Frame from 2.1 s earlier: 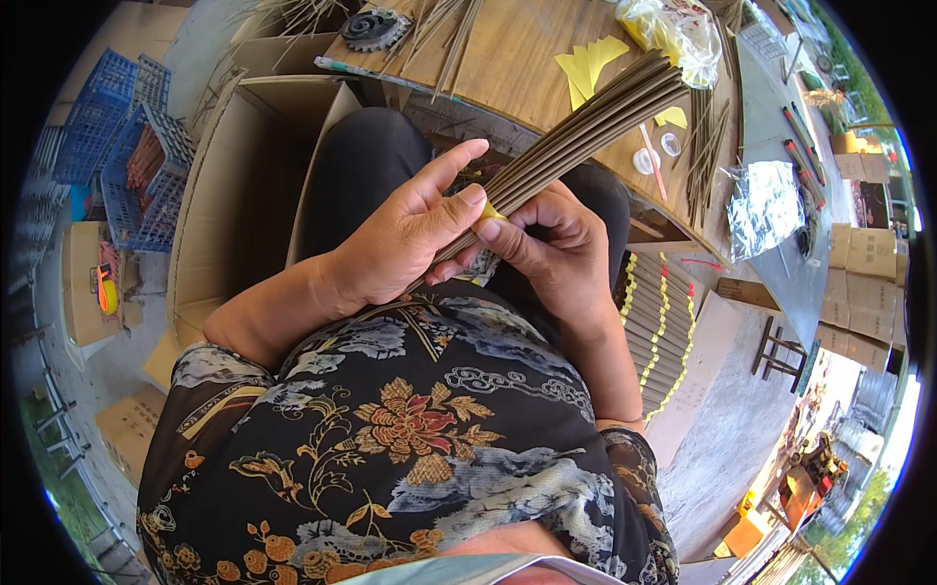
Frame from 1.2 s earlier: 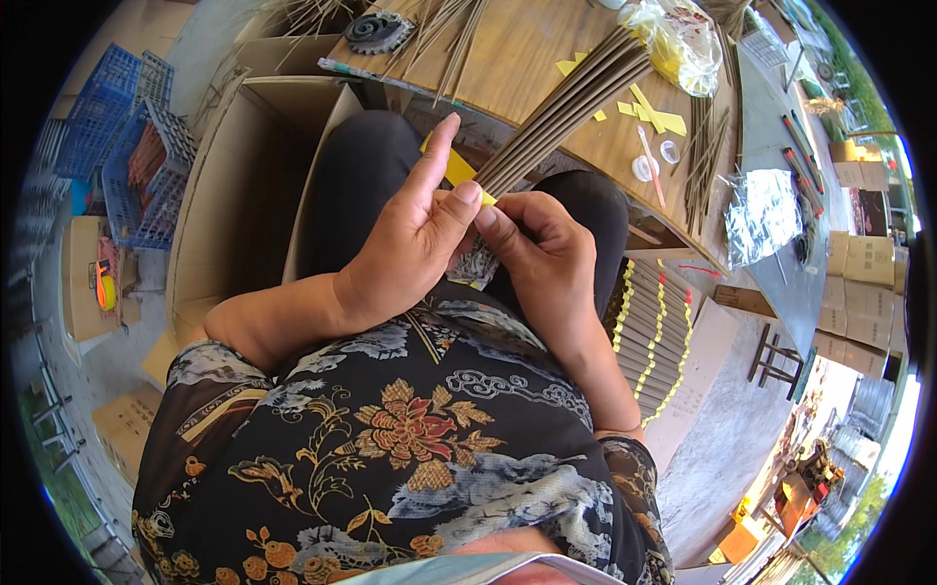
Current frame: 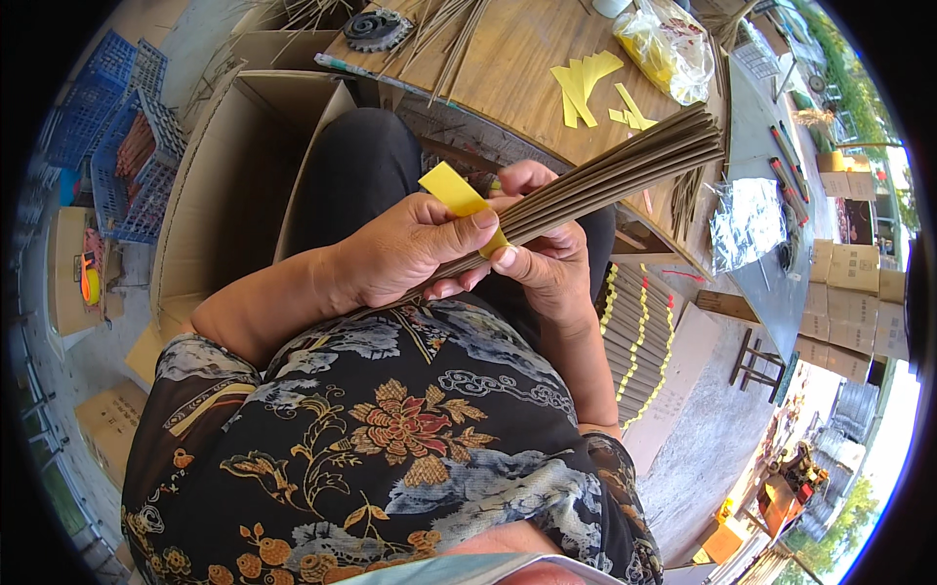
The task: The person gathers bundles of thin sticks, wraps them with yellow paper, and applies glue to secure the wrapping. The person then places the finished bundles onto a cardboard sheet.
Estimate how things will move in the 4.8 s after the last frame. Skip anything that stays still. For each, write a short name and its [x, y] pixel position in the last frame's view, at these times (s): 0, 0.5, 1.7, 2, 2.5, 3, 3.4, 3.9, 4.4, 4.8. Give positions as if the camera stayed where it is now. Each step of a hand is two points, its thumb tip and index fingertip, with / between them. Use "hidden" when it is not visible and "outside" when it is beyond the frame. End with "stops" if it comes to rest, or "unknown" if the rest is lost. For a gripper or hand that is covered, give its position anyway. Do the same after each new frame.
bundle of thin brown sticks: [512, 227] [508, 222] [522, 184] [524, 173] [520, 179] [516, 184] [519, 192] [540, 210] [553, 201] [583, 225]
yellow paper strip: [468, 205] [469, 216] [500, 213] [501, 213] [505, 200] [498, 195] [503, 199] [514, 226] [524, 209] [537, 224]
left hand: [487, 210]/[505, 250] [499, 230]/[497, 255] [481, 212]/[508, 179] [486, 195]/[506, 161] [482, 207]/[510, 159] [488, 224]/[518, 175] [508, 207]/[506, 231] [518, 215]/[515, 227] [531, 219]/[525, 228] [546, 226]/[535, 228]
right hand: [504, 261]/[489, 208] [507, 217]/[504, 217] [522, 178]/[513, 189] [516, 179]/[515, 179] [504, 200]/[513, 183] [505, 208]/[514, 190] [498, 230]/[527, 184] [674, 117]/[633, 138] [672, 108]/[640, 144] [733, 153]/[675, 190]

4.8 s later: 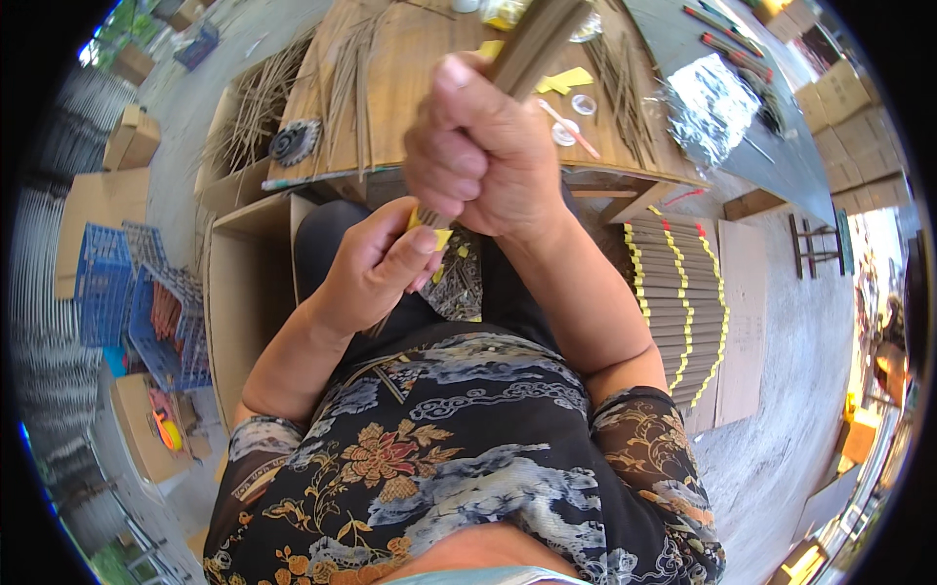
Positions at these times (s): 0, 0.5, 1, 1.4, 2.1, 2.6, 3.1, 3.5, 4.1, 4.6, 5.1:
bundle of thin brown sticks: [435, 216] [222, 136] [213, 102] [282, 126] [322, 140] [379, 133] [374, 127] [374, 123] [380, 118] stops
yellow paper strip: [433, 234] [211, 128] [257, 115] [273, 111] [325, 146] [384, 138] [379, 131] [378, 126] stops
flat glue spatula: [568, 127] [568, 127] [568, 127] [568, 127] [561, 126] [586, 138] [578, 137] [585, 135] stops
left hand: [431, 233]/[443, 237] [180, 156]/[231, 121] [173, 76]/[182, 67] [268, 113]/[274, 114] [300, 144]/[339, 139] [365, 130]/[396, 133] [359, 125]/[391, 128] [356, 118]/[390, 122] [359, 114]/[399, 121] stops
right hand: [459, 66]/[465, 135] [465, 91]/[437, 105] [448, 1]/[412, 17] [459, 95]/[440, 106] [572, 141]/[588, 153] [607, 148]/[604, 152] [598, 145]/[593, 145] [606, 140]/[604, 144] stops

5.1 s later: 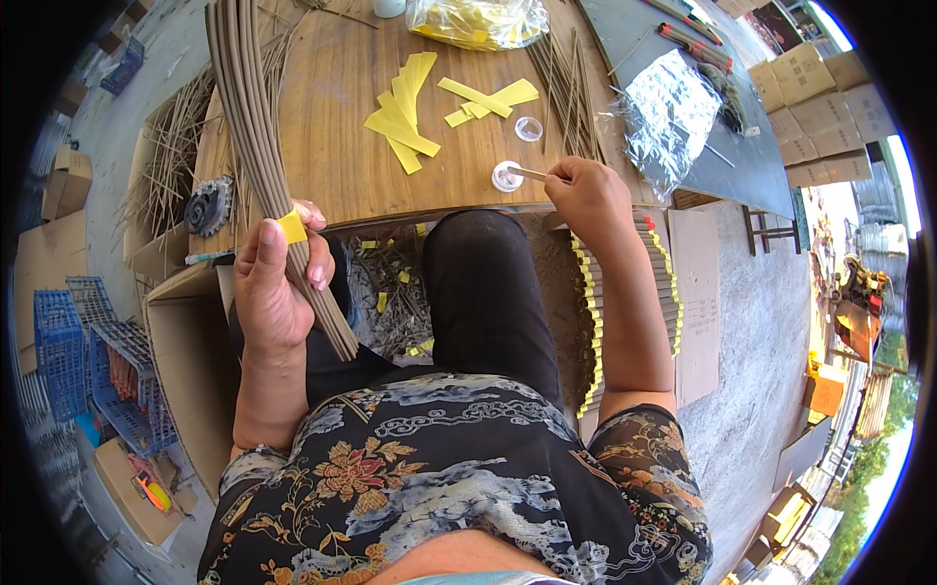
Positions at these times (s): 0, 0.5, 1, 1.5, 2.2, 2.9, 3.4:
bundle of thin brown sticks: [286, 222] [293, 222] [271, 242] [272, 257] [262, 250] [259, 248] [293, 239]
yellow paper strip: [291, 227] [298, 223] [277, 243] [272, 263] [264, 253] [260, 249] [300, 239]
flat glue spatula: [534, 174] [475, 187] [338, 247] [317, 252] [317, 247] [329, 262] [518, 157]
left hand: [262, 227]/[306, 218] [260, 218]/[318, 216] [238, 236]/[312, 230] [238, 249]/[312, 254] [225, 243]/[295, 240] [224, 245]/[291, 241] [264, 233]/[320, 240]
right hand: [555, 180]/[559, 184] [524, 206]/[510, 202] [399, 251]/[384, 249] [378, 256]/[366, 258] [372, 284]/[357, 247] [378, 290]/[363, 258] [532, 180]/[535, 172]

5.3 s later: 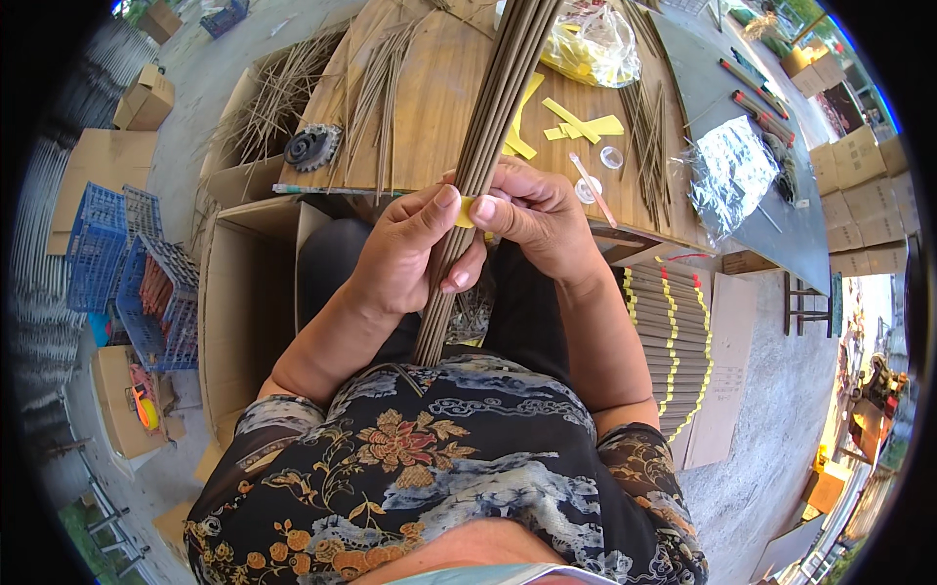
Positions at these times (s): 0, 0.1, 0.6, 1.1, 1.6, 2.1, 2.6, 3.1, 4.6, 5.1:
bundle of thin brown sticks: [467, 205] [464, 205] [467, 205] [422, 148] [424, 206] [422, 252] [429, 235] [422, 264] [427, 224] [417, 208]
yellow paper strip: [467, 212] [462, 210] [466, 208] [425, 151] [431, 215] [428, 259] [433, 243] [426, 273] hidden hidden
left hand: [436, 187]/[487, 206] [432, 189]/[486, 210] [435, 179]/[502, 196] [392, 140]/[429, 115] [375, 91]/[390, 84] [353, 86]/[403, 74] [384, 79]/[402, 69] [370, 93]/[422, 68] [353, 74]/[393, 53] [412, 113]/[414, 87]
right hand: [477, 208]/[455, 188] [478, 209]/[458, 191] [478, 220]/[458, 179] [439, 237]/[424, 210] [399, 242]/[424, 202] [400, 278]/[423, 286] [407, 263]/[431, 274] [406, 298]/[427, 304] [392, 240]/[405, 244] [386, 209]/[393, 204]

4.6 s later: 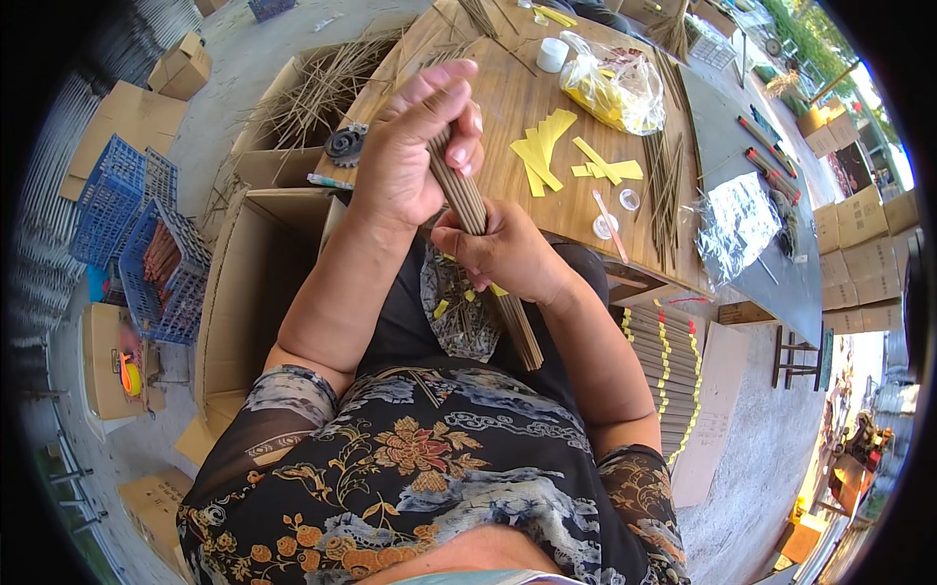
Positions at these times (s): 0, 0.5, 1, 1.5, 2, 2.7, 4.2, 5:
bundle of thin brown sticks: [477, 228] [467, 214] [466, 225] [506, 67] [493, 89] [521, 95] [356, 367] [346, 335]
yellow paper strip: hidden hidden hidden hidden hidden hidden [349, 371] [335, 355]
left hand: [445, 81]/[477, 72] [486, 127]/[483, 105] [497, 122]/[510, 116] [577, 52]/[558, 16] [542, 37]/[520, 13] [579, 82]/[560, 27] [452, 279]/[466, 302] [434, 291]/[431, 317]
right hand: [437, 239]/[446, 246] [435, 210]/[440, 207] [431, 230]/[430, 215] [450, 133]/[463, 104] [455, 103]/[465, 73] [441, 145]/[449, 99] [473, 291]/[463, 261] [476, 300]/[463, 279]

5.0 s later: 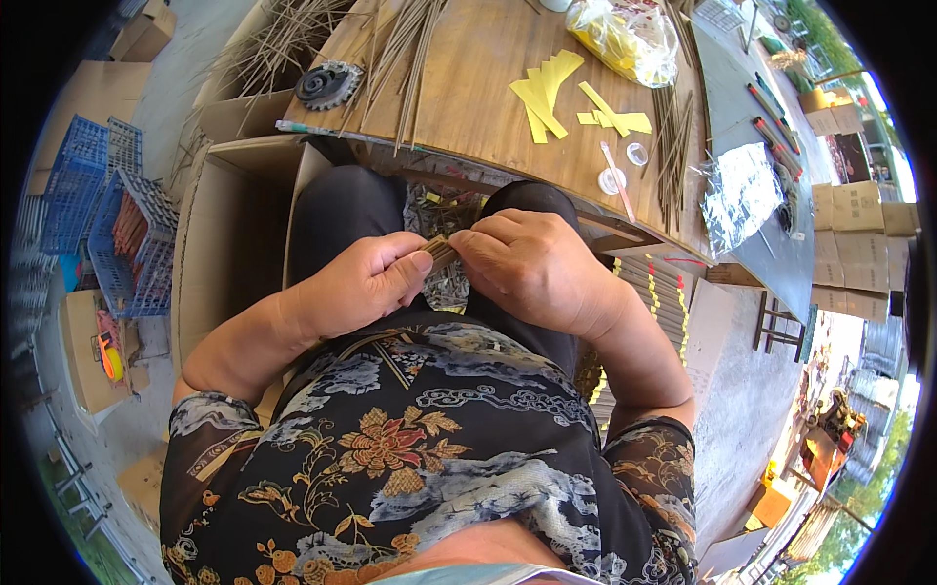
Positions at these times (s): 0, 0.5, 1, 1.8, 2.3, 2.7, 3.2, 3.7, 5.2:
bundle of thin brown sticks: [329, 314] [319, 315] [312, 288] [310, 307] [327, 307] [328, 307] [341, 297] [368, 282] [395, 313]
yellow paper strip: [319, 339] [309, 326] [302, 299] hidden hidden hidden hidden hidden hidden
yellow paper strip: hidden hidden [526, 96] [517, 80] [399, 222] [402, 219] [407, 217] [415, 213] [446, 250]
left hand: [431, 257]/[426, 285] [410, 230]/[415, 256] [389, 200]/[401, 228] [386, 211]/[400, 234] [396, 225]/[417, 217] [389, 230]/[421, 221] [388, 218]/[422, 234] [396, 220]/[423, 220] [462, 268]/[449, 215]
right hand: [479, 267]/[465, 244] [479, 220]/[502, 223] [528, 110]/[542, 101] [518, 92]/[514, 89] [404, 228]/[419, 247] [407, 226]/[423, 248] [406, 234]/[434, 254] [418, 233]/[443, 233] [467, 302]/[450, 270]

